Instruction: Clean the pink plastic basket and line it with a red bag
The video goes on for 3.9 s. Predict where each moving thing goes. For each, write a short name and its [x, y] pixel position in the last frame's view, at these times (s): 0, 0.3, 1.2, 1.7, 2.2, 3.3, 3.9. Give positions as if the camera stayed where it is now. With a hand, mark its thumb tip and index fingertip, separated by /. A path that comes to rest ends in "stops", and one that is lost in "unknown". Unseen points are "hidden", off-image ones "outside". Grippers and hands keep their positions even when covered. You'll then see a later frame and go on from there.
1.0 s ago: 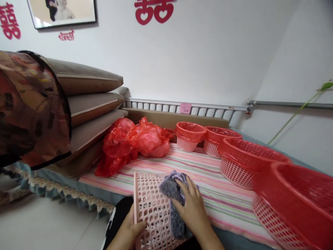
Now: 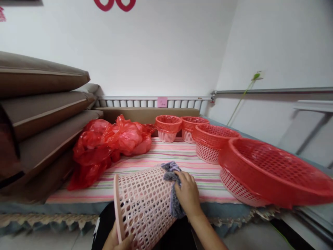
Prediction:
pink perforated plastic basket: [147, 205] [148, 206] [151, 203] [153, 202] [150, 208] [151, 196] [150, 203]
gray-purple cleaning cloth: [175, 187] [147, 202] [163, 190] [127, 208] [167, 187] [144, 198] [173, 191]
right hand: [179, 182]/[174, 172] [149, 199]/[148, 179] [164, 179]/[160, 172] [128, 193]/[127, 190] [168, 175]/[167, 169] [151, 191]/[147, 184] [173, 181]/[173, 175]

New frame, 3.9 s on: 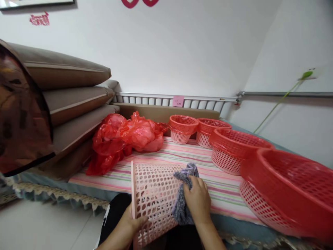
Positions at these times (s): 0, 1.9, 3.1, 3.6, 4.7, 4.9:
pink perforated plastic basket: [160, 200] [167, 193] [162, 198] [160, 201] stops
gray-purple cleaning cloth: [184, 193] [144, 192] [148, 201] [181, 189] [173, 187] [171, 190]
left hand: [151, 214]/[151, 194] [150, 213]/[150, 197] [151, 217]/[151, 202] [151, 230]/[155, 206] [148, 227]/[155, 204] [149, 227]/[156, 206]
right hand: [185, 182]/[186, 176] [148, 191]/[141, 175] [153, 188]/[149, 176] [183, 172]/[182, 169] [176, 175]/[181, 160] [169, 188]/[176, 170]

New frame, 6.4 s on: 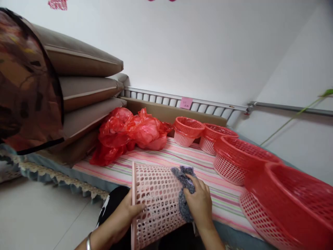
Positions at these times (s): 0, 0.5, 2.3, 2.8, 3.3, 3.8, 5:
pink perforated plastic basket: [161, 201] [166, 197] hidden [161, 190] [164, 194] [161, 194] [159, 198]
gray-purple cleaning cloth: [185, 191] [138, 200] [187, 190] [177, 190] [153, 193] [186, 201] [186, 196]
left hand: [148, 203]/[147, 182] [147, 219]/[148, 196] unknown
right hand: [186, 186]/[184, 174] [150, 200]/[142, 177] [191, 181]/[190, 171] [180, 183]/[178, 174] [165, 194]/[159, 181] [191, 196]/[190, 188] [189, 188]/[190, 179]

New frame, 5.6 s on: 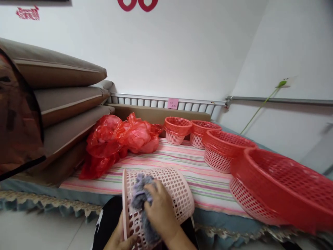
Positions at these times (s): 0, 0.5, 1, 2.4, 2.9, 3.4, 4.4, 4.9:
pink perforated plastic basket: [157, 203] [157, 197] [161, 190] [159, 195] [155, 193] hidden [159, 187] [157, 191]
gray-purple cleaning cloth: [144, 204] [185, 197] [137, 204] [188, 193] [176, 188] [141, 184] [148, 186] [181, 182]
left hand: [135, 230]/[133, 201] [146, 210]/[146, 186] [145, 221]/[147, 218] unknown
right hand: [156, 200]/[148, 187] [188, 189]/[187, 180] [148, 202]/[144, 181] [189, 186]/[193, 176] [178, 185]/[178, 173] [149, 194]/[144, 173] [157, 185]/[152, 171] [184, 177]/[185, 167]

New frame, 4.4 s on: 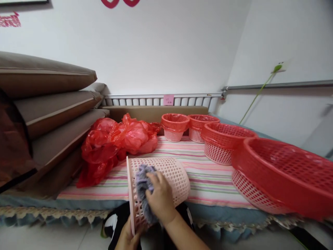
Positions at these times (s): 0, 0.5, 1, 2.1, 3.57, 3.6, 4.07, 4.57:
pink perforated plastic basket: [157, 189] [155, 194] [156, 190] [158, 195] [159, 203] [158, 203] [146, 194] [150, 192]
gray-purple cleaning cloth: [146, 190] [180, 181] [126, 197] [135, 203] [180, 184] [180, 183] [162, 185] [124, 201]
left hand: [145, 223]/[147, 208] [144, 208]/[136, 187] [138, 214]/[135, 198] [137, 225]/[137, 200] [142, 222]/[135, 197] [141, 221]/[135, 196] [132, 207]/[128, 188] [130, 224]/[128, 202]
right hand: [155, 188]/[149, 173] [184, 175]/[183, 165] [130, 206]/[123, 187] [141, 198]/[133, 183] [185, 174]/[183, 165] [185, 175]/[183, 165] [165, 180]/[163, 169] [132, 201]/[125, 185]

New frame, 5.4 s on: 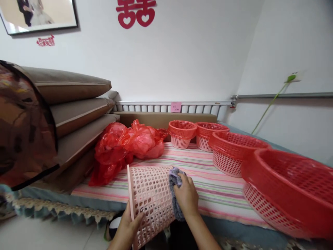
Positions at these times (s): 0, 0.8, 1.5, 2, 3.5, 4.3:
gray-purple cleaning cloth: [176, 191] [182, 190] [125, 197] [179, 192] [179, 196] [179, 192]
left hand: [144, 205]/[135, 191] [143, 222]/[136, 201] [139, 222]/[134, 210] [143, 226]/[140, 206] [142, 207]/[141, 190] [144, 231]/[146, 212]
right hand: [177, 185]/[176, 175] [186, 184]/[185, 174] [129, 205]/[124, 188] [185, 187]/[182, 176] [182, 189]/[180, 179] [181, 186]/[179, 175]

